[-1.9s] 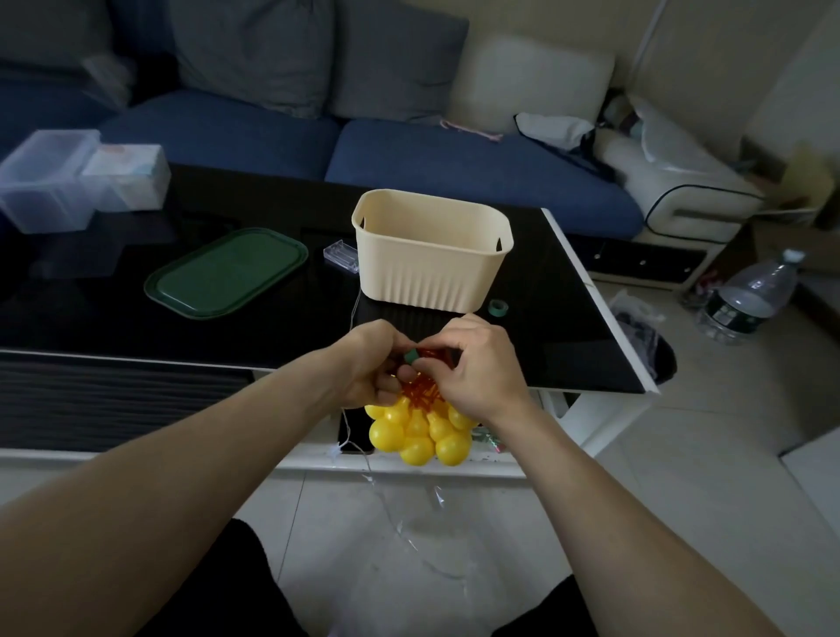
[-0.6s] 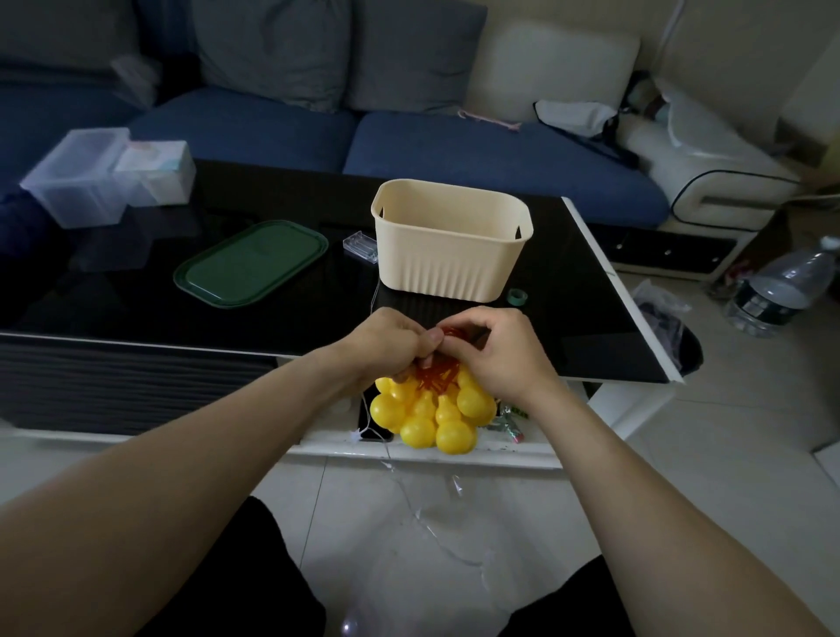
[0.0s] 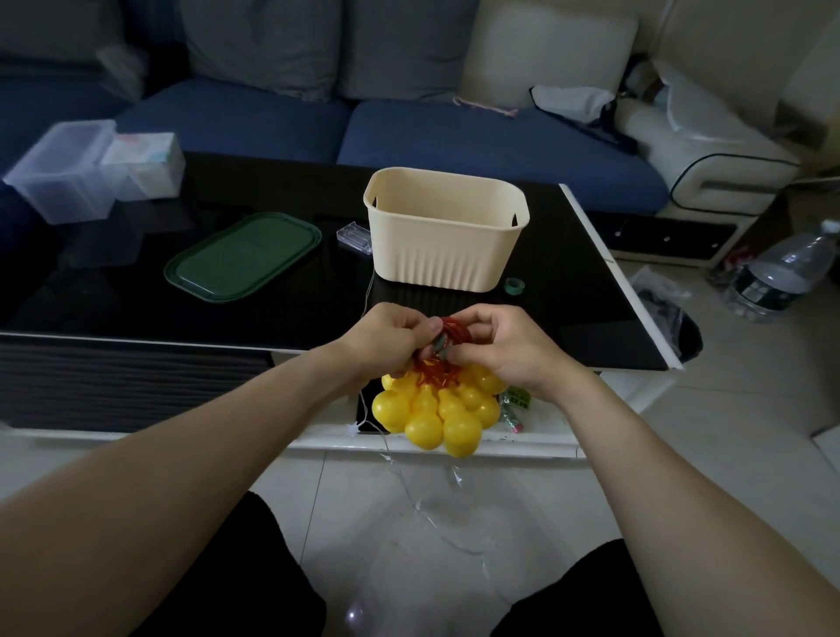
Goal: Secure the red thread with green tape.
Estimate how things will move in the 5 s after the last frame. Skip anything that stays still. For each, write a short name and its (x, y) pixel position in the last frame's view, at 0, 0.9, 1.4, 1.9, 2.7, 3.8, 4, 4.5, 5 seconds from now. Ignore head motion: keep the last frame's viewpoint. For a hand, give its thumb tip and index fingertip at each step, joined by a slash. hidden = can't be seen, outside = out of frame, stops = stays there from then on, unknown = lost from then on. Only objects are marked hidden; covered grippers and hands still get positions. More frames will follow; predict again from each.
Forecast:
yellow gourd string lights with red wire: (436, 393) (438, 395) (425, 393) (416, 384) (388, 402) (343, 410) (353, 407) (363, 412) (366, 423)
green tape strip: (441, 343) hidden hidden hidden hidden (350, 360) (336, 339) (350, 336) (348, 334)
left hand: (439, 319)/(426, 353) (442, 325)/(435, 347) (433, 322)/(422, 339) (417, 311)/(402, 327) (377, 338)/(384, 360) (338, 347)/(335, 371) (340, 356)/(352, 361) (346, 364)/(364, 363) (350, 369)/(371, 380)
right hand: (443, 355)/(442, 329) (443, 350)/(444, 333) (438, 347)/(436, 328) (422, 330)/(428, 314) (375, 350)/(380, 335) (331, 352)/(320, 370) (362, 358)/(341, 355) (358, 353)/(362, 336) (356, 345)/(368, 337)

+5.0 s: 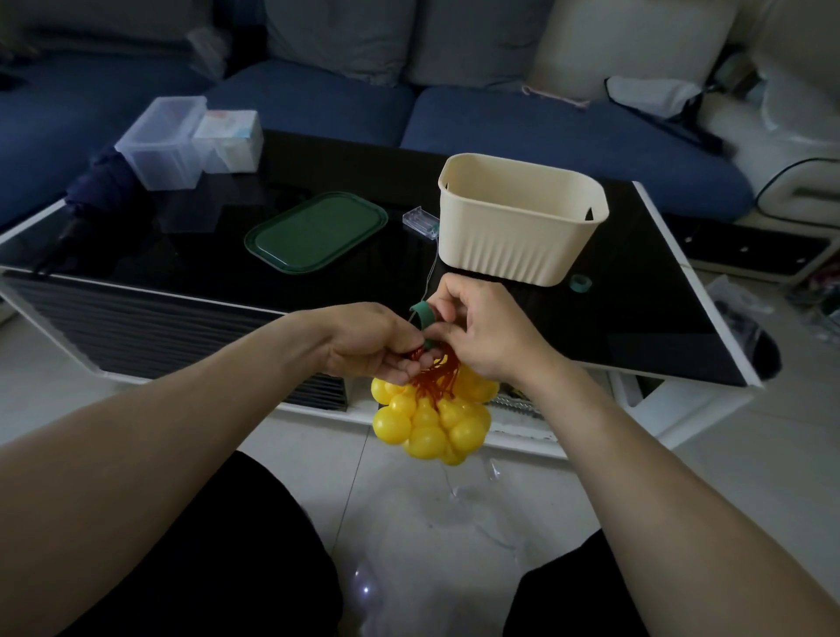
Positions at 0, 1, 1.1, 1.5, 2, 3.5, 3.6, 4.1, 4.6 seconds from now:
yellow gourd string lights with red wire: (432, 401) (446, 389) (439, 385) (443, 394) (446, 374) (437, 388) (437, 385) stops
green tape strip: (423, 313) (428, 315) (419, 314) (428, 328) (432, 311) (446, 338) (446, 341) (447, 332) (444, 331)
left hand: (419, 347)/(439, 360) (451, 328)/(444, 357) (438, 329)/(434, 355) (433, 306)/(441, 349) (433, 297)/(443, 327) (449, 309)/(426, 347) (450, 308)/(427, 346) (448, 306)/(429, 344) (446, 312)/(431, 352)
right hand: (428, 324)/(444, 317) (435, 295)/(452, 308) (431, 318)/(437, 310) (428, 337)/(428, 320) (436, 318)/(439, 300) (454, 338)/(443, 314) (447, 335)/(442, 317) (454, 345)/(441, 314) (448, 336)/(442, 312)

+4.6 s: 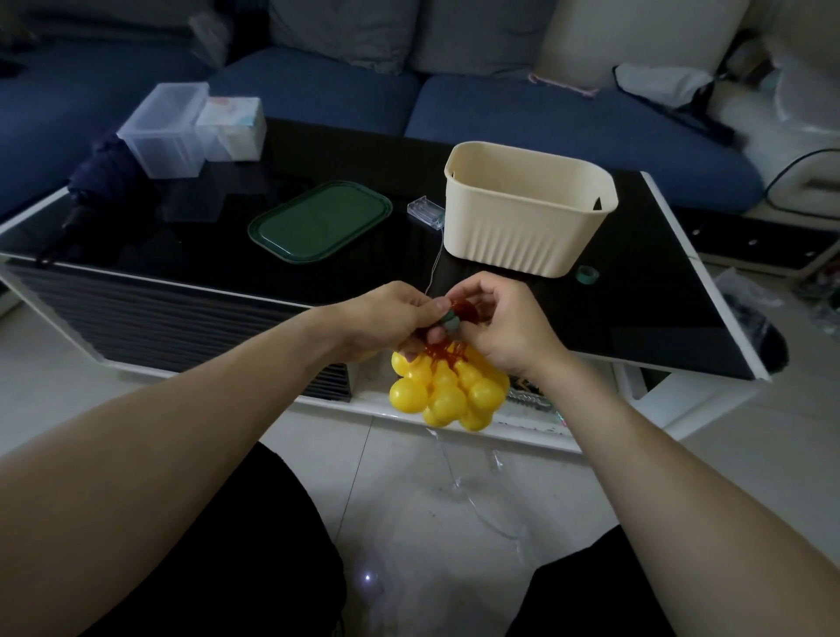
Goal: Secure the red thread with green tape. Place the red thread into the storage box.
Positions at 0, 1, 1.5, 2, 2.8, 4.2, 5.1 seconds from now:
yellow gourd string lights with red wire: (449, 373) (460, 374) (457, 385) (464, 375) (458, 370) (511, 232) (555, 181)
green tape strip: (450, 320) (463, 298) (461, 310) hidden hidden hidden hidden
left hand: (453, 301)/(437, 341) (454, 306)/(459, 320) (453, 327)/(456, 343) (468, 303)/(477, 326) (467, 296)/(451, 338) (493, 146)/(499, 190) (563, 149)/(547, 167)
right hand: (454, 326)/(448, 302) (459, 310)/(459, 298) (465, 330)/(467, 307) (447, 321)/(468, 294) (464, 310)/(480, 298) (604, 238)/(616, 230) (567, 265)/(582, 248)

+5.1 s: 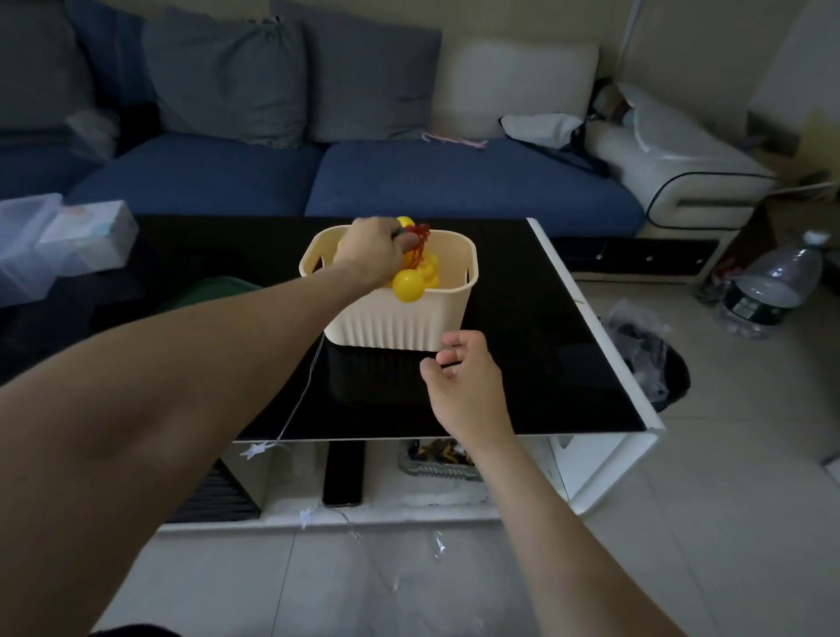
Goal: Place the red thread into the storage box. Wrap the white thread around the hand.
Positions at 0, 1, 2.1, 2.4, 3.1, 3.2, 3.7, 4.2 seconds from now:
yellow gourd string lights with red wire: (413, 263) (432, 273) (390, 278) stops
white star string lights: (312, 506) (312, 506) (318, 461) (328, 468) (394, 403) (410, 401) (385, 419) (362, 458)
left hand: (413, 233)/(402, 250) (427, 253)/(399, 274) (299, 407)/(293, 436) (306, 419)/(311, 441) (322, 406)/(327, 423) (324, 398)/(331, 417) (338, 431)/(352, 441) (333, 425)/(336, 455)
right hand: (429, 356)/(443, 334) (389, 375)/(400, 353) (354, 425)/(357, 420) (296, 433)/(305, 431) (360, 373)/(348, 394) (404, 344)/(382, 369) (392, 388)/(389, 365) (356, 475)/(345, 431)

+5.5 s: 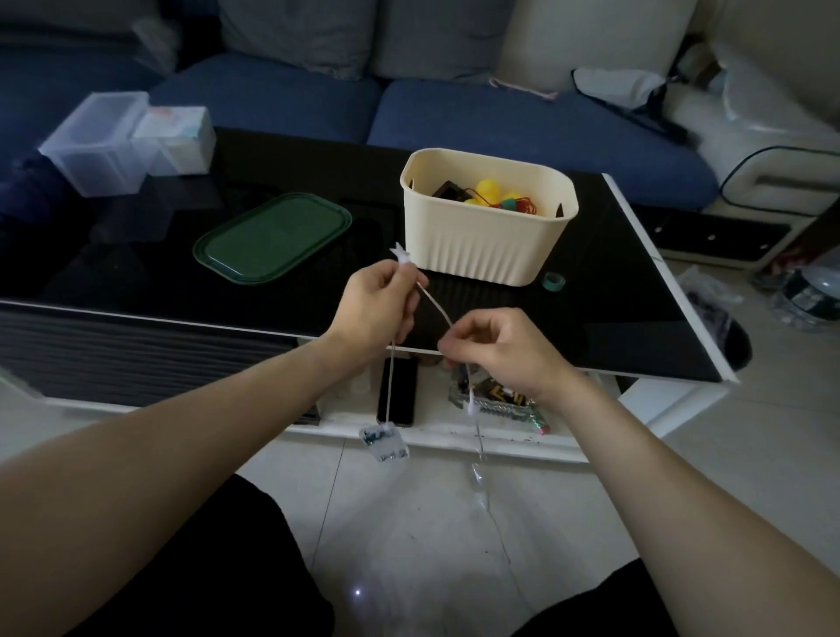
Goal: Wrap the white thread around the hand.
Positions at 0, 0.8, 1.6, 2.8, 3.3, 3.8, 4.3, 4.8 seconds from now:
white star string lights: (433, 348) (412, 331) (421, 362) (410, 364) (431, 347) (441, 363) (444, 361) (429, 357)
left hand: (409, 265)/(423, 289) (316, 250)/(344, 259) (413, 275)/(419, 282) (390, 284)/(403, 302) (402, 278)/(416, 284) (441, 293)/(440, 306) (448, 316)/(460, 329) (428, 292)/(444, 301)
right hand: (437, 346)/(439, 347) (501, 347)/(514, 377) (457, 337)/(444, 333) (437, 328)/(427, 350) (475, 286)/(469, 301) (453, 311)/(446, 314) (458, 317)/(456, 315) (437, 339)/(454, 319)

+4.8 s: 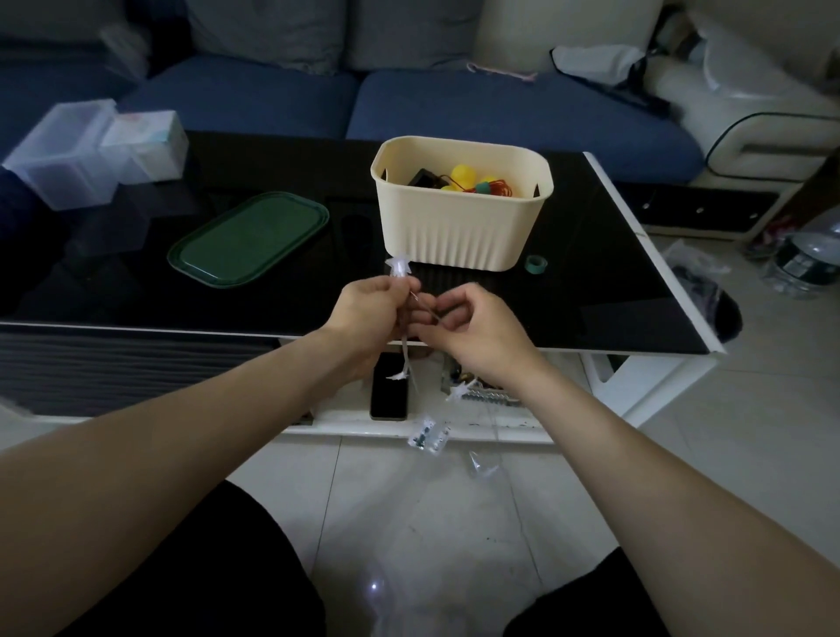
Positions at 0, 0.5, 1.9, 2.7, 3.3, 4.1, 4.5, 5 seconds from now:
white star string lights: (408, 348) (381, 337) (477, 373) (497, 354) (470, 345) (459, 338) (462, 333) (452, 339)
left hand: (403, 283)/(420, 290) (351, 252)/(369, 260) (471, 308)/(485, 323) (472, 272)/(489, 278) (469, 253)/(485, 263) (439, 257)/(461, 277) (440, 256)/(461, 276) (457, 276)/(473, 301)
right hand: (414, 329)/(432, 308) (432, 386)/(440, 385) (620, 382)/(619, 407) (742, 386)/(777, 400) (576, 247)/(565, 260) (560, 267)/(518, 287) (564, 256)/(531, 274) (463, 302)/(454, 323)

